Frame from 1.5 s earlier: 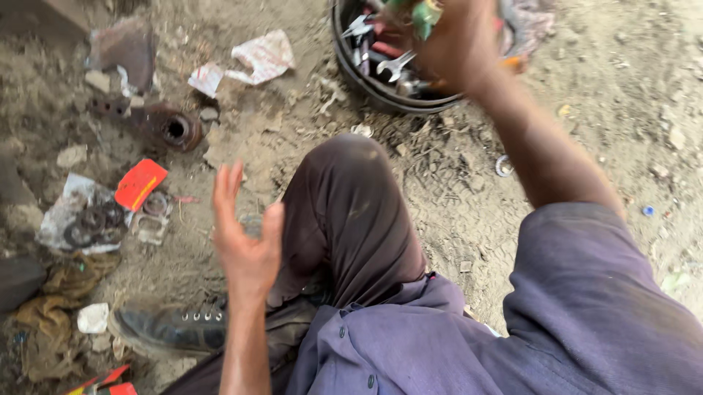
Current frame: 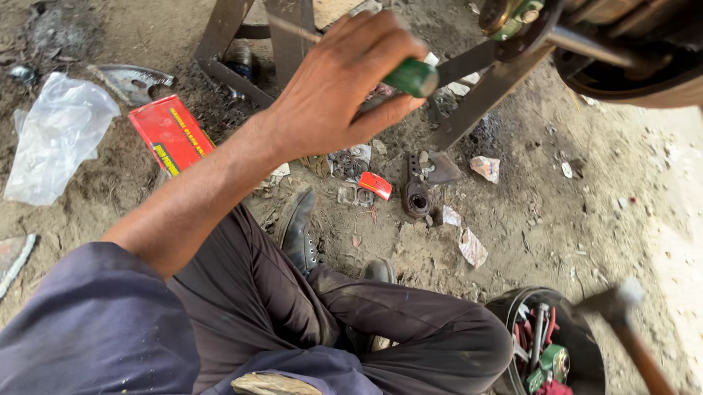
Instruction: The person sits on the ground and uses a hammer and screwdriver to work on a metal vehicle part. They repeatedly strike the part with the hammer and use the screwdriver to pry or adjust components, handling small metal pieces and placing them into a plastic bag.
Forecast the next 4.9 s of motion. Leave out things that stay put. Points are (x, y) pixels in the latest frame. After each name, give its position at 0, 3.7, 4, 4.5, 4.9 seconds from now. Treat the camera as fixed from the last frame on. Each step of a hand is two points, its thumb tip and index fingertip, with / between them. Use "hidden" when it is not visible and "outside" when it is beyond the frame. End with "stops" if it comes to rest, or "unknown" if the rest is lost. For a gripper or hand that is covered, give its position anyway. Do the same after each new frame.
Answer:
wooden-handled hammer: (626, 335) (465, 91) (444, 149) (454, 157) (461, 158)
green-handled screwdriver: (368, 60) hidden (317, 8) outside outside
right hand: (611, 371)/(629, 375) (454, 106)/(420, 113) (442, 162)/(411, 166) (456, 173)/(419, 175) (464, 177)/(425, 176)

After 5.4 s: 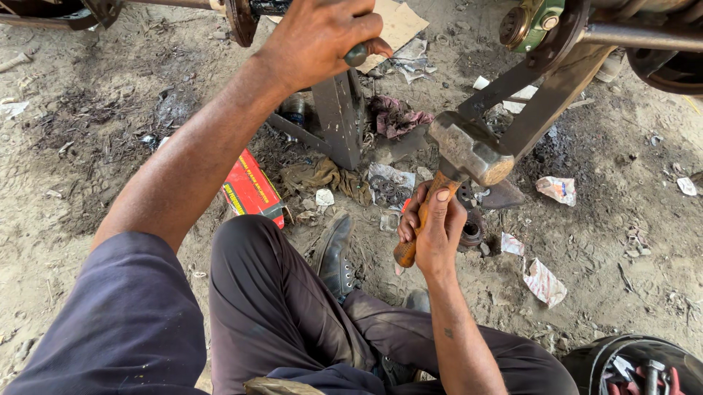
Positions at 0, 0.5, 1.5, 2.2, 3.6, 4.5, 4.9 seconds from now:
wooden-handled hammer: (448, 178) (455, 179) (453, 180) (452, 183) (416, 112) (412, 194) (411, 202)
green-handled screwdriver: (343, 35) (346, 40) (368, 34) (383, 24) outside (360, 64) (229, 51)
left hand: (381, 51)/(361, 36) (380, 56)/(369, 40) (395, 48)/(386, 34) (409, 39)/(409, 23) outside (411, 93)/(399, 81) (240, 37)/(245, 47)
right hand: (445, 196)/(417, 199) (451, 197)/(423, 198) (450, 198)/(422, 200) (450, 202)/(420, 203) (417, 130)/(395, 131) (411, 203)/(390, 210) (411, 213)/(388, 220)

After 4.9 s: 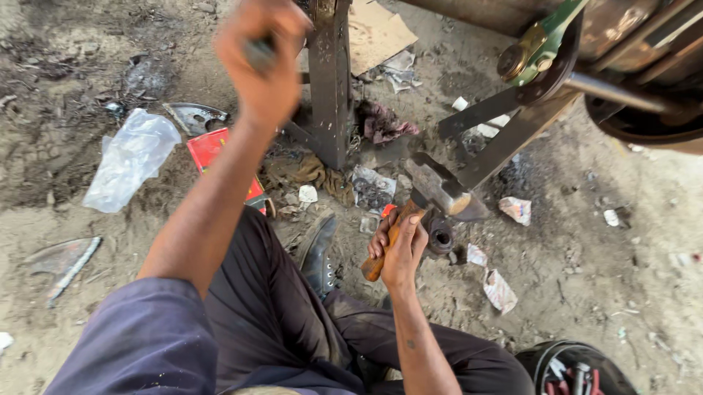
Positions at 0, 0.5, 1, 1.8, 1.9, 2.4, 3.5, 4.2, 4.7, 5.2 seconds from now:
wooden-handled hammer: (415, 208) (400, 212) (385, 215) (397, 211) (399, 211) (395, 210) (380, 209) (370, 216) (385, 213) (398, 211)
green-handled screwdriver: (269, 38) (220, 26) (183, 17) (214, 18) (215, 17) (210, 26) (249, 57) (262, 73) (249, 82) (266, 73)
right hand: (417, 219)/(390, 222) (402, 219)/(376, 224) (389, 221)/(366, 228) (401, 219)/(375, 228) (402, 219)/(376, 228) (399, 218)/(373, 228) (384, 216)/(363, 226) (376, 219)/(356, 230) (388, 218)/(366, 227) (403, 217)/(377, 225)

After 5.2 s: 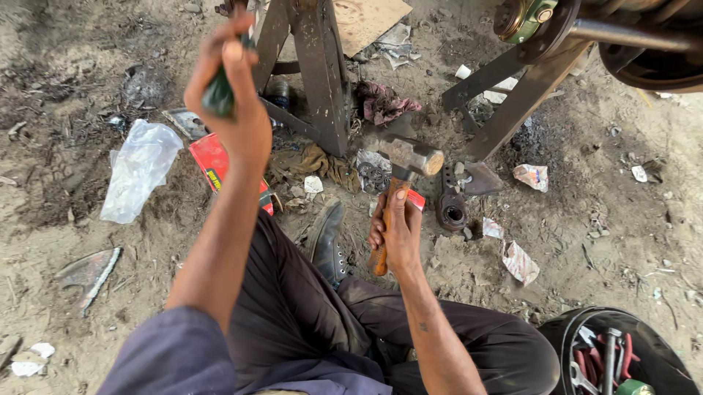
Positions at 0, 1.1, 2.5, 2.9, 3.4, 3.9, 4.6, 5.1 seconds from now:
wooden-handled hammer: (397, 190) (401, 188) (404, 189) (409, 189) (409, 188) (403, 188) (401, 189) (389, 229)
green-handled screwdriver: (233, 60) outside (345, 31) (352, 45) (336, 16) (338, 33) (322, 164) (322, 165)
left hand: (233, 50)/(248, 44) outside (332, 39)/(345, 3) (352, 70)/(365, 42) (335, 42)/(345, 8) (337, 66)/(352, 39) (344, 152)/(344, 155) (342, 154)/(339, 156)
right hand: (402, 195)/(378, 207) (405, 193)/(382, 207) (408, 193)/(383, 206) (415, 194)/(389, 207) (413, 194)/(387, 207) (409, 194)/(383, 206) (386, 197)/(388, 208) (380, 215)/(385, 220)

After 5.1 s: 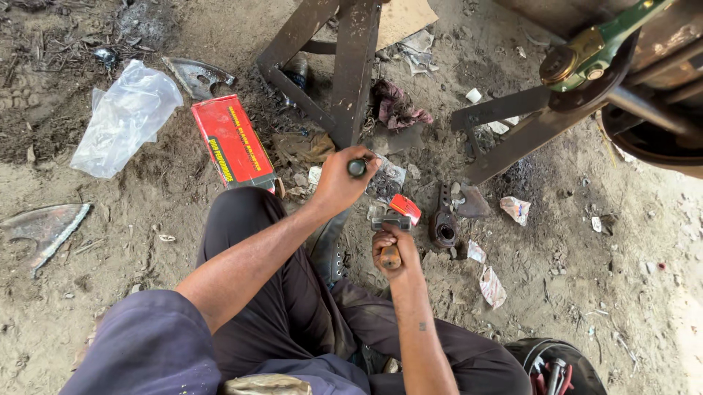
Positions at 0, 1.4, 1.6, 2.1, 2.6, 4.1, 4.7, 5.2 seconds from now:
wooden-handled hammer: (391, 239) (387, 234) (389, 232) (392, 229) (393, 229) (458, 287) (433, 275) (442, 273)
green-handled screwdriver: (355, 168) (437, 75) (440, 40) (412, 60) (439, 68) hidden hidden hidden
left hand: (378, 162)/(373, 162) (453, 82)/(464, 89) (457, 47)/(468, 48) (421, 78)/(428, 75) (449, 84)/(461, 83) unknown
right hand: (385, 223)/(389, 229) (382, 222)/(385, 228) (384, 220)/(388, 227) (387, 218)/(391, 225) (387, 216)/(392, 225) (451, 272)/(449, 276) (423, 259)/(422, 269) (435, 259)/(431, 262)

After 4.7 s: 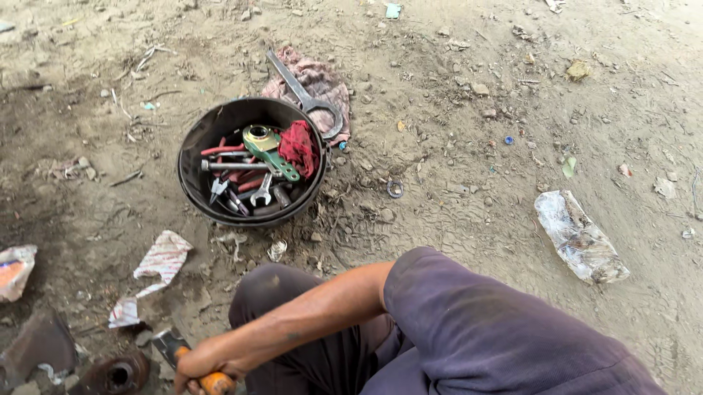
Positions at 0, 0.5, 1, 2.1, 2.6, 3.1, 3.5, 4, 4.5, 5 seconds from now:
wooden-handled hammer: (189, 362) (179, 353) (171, 337) (188, 338) (210, 309) (207, 320) (208, 323) (207, 326) (207, 326) (196, 283)
right hand: (175, 394)/(190, 389) (163, 383)/(171, 385) (154, 365)/(163, 372) (170, 354)/(165, 363) (189, 322)/(202, 313) (194, 326)/(201, 325) (193, 328)/(199, 328) (192, 332)/(198, 333) (193, 330)/(198, 332) (186, 293)/(194, 290)

